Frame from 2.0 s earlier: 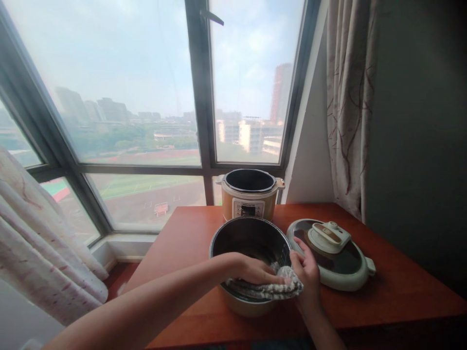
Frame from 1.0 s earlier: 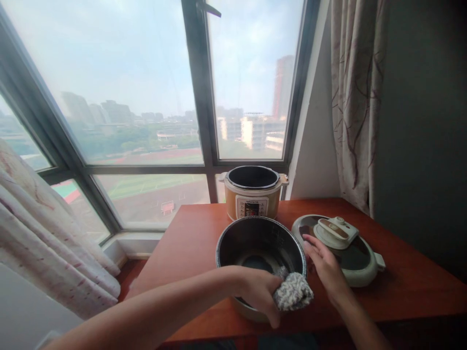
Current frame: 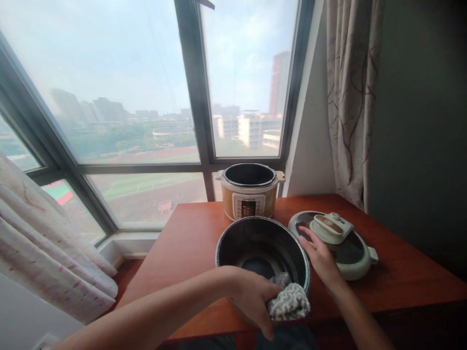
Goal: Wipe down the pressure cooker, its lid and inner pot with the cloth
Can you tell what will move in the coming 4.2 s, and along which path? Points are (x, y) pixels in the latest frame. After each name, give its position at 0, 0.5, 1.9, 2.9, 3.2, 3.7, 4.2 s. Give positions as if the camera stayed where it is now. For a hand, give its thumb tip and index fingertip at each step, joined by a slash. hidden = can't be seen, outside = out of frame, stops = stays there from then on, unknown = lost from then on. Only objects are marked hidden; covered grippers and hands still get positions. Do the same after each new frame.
grey patterned cloth: (288, 300) (293, 268) hidden hidden (298, 273) (285, 290) hidden
left hand: outside/(280, 309) (304, 316)/(295, 279) unknown
right hand: (299, 236)/(299, 229) (299, 257)/(300, 241) (301, 252)/(305, 236) (301, 250)/(301, 236) (301, 245)/(303, 232) (301, 234)/(298, 228) (302, 253)/(307, 238)

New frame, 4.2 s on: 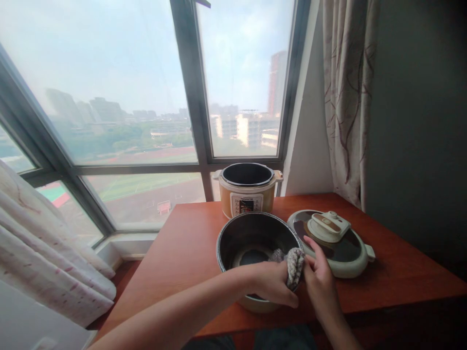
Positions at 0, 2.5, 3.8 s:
grey patterned cloth: hidden (283, 289) (299, 286)
gold inner pot with dark interior: (260, 261) (262, 263) (268, 267)
right hand: (299, 252)/(305, 237) (297, 239)/(300, 226) (310, 252)/(315, 239)

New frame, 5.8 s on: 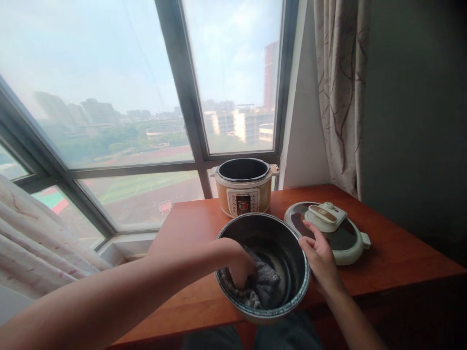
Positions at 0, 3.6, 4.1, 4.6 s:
grey patterned cloth: hidden (272, 234) (257, 236) (243, 238)
gold inner pot with dark interior: (263, 267) (251, 247) stops
right hand: (297, 238)/(303, 222) (289, 236)/(293, 218) (290, 236)/(296, 217) (289, 236)/(297, 216)

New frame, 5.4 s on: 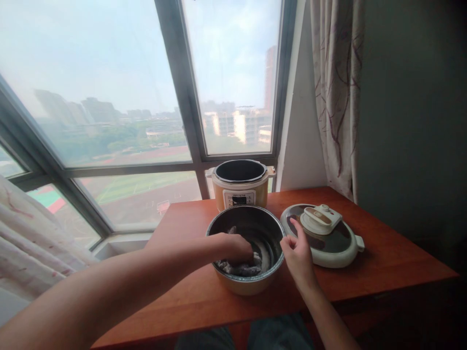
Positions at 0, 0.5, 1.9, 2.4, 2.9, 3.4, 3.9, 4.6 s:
grey patterned cloth: (241, 264) (251, 256) hidden (324, 240) (300, 224) (271, 206) (243, 205) (253, 227)
gold inner pot with dark interior: (246, 250) (246, 250) (243, 247) (241, 249) (237, 246) (245, 246) stops
left hand: (237, 264)/(242, 267) (247, 252)/(252, 253) (279, 278)/(267, 267) (267, 278)/(258, 289) (241, 255)/(237, 269) (230, 249)/(238, 246) (235, 244)/(243, 241) (228, 241)/(242, 244)

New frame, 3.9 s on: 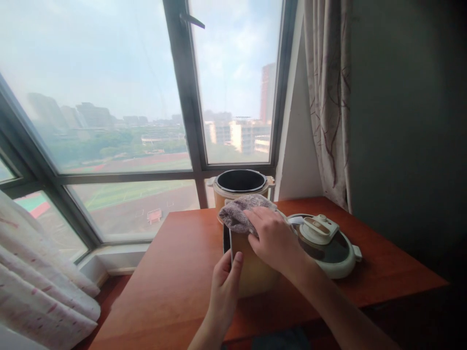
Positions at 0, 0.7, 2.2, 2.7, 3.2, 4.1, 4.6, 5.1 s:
grey patterned cloth: (248, 214) (258, 237) (269, 269) (256, 232) (270, 254) (262, 237) (252, 220) (260, 228)
gold inner pot with dark interior: (252, 254) (250, 254) (249, 251) (248, 256) (248, 254) (245, 251) (243, 257) (247, 262)
left hand: (242, 253)/(248, 251) (234, 250)/(247, 254) (240, 260)/(249, 272) (242, 267)/(252, 281) (252, 257)/(262, 262) (246, 280)/(251, 273) (250, 256)/(254, 252) (257, 260)/(263, 253)
right hand: (253, 232)/(243, 213) (254, 256)/(244, 221) (254, 307)/(251, 277) (246, 233)/(236, 215) (261, 281)/(257, 252) (256, 253)/(249, 228) (255, 242)/(241, 220) (266, 254)/(247, 227)

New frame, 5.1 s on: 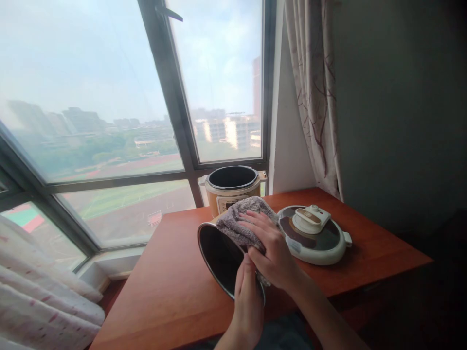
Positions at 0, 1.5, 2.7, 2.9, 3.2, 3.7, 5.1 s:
grey patterned cloth: (247, 224) (245, 220) (261, 250) (258, 247) (252, 233) (252, 235) (245, 236)
gold inner pot with dark interior: (237, 258) (231, 252) (234, 251) (233, 251) (233, 250) (234, 249) (230, 248)
left hand: (246, 255)/(253, 247) (243, 251)/(251, 240) (231, 232)/(233, 238) unknown
right hand: (253, 248)/(234, 224) (247, 236)/(235, 217) (265, 286)/(254, 261) (263, 277)/(252, 252) (252, 254)/(241, 230) (255, 259)/(243, 236) (243, 266)/(232, 239)

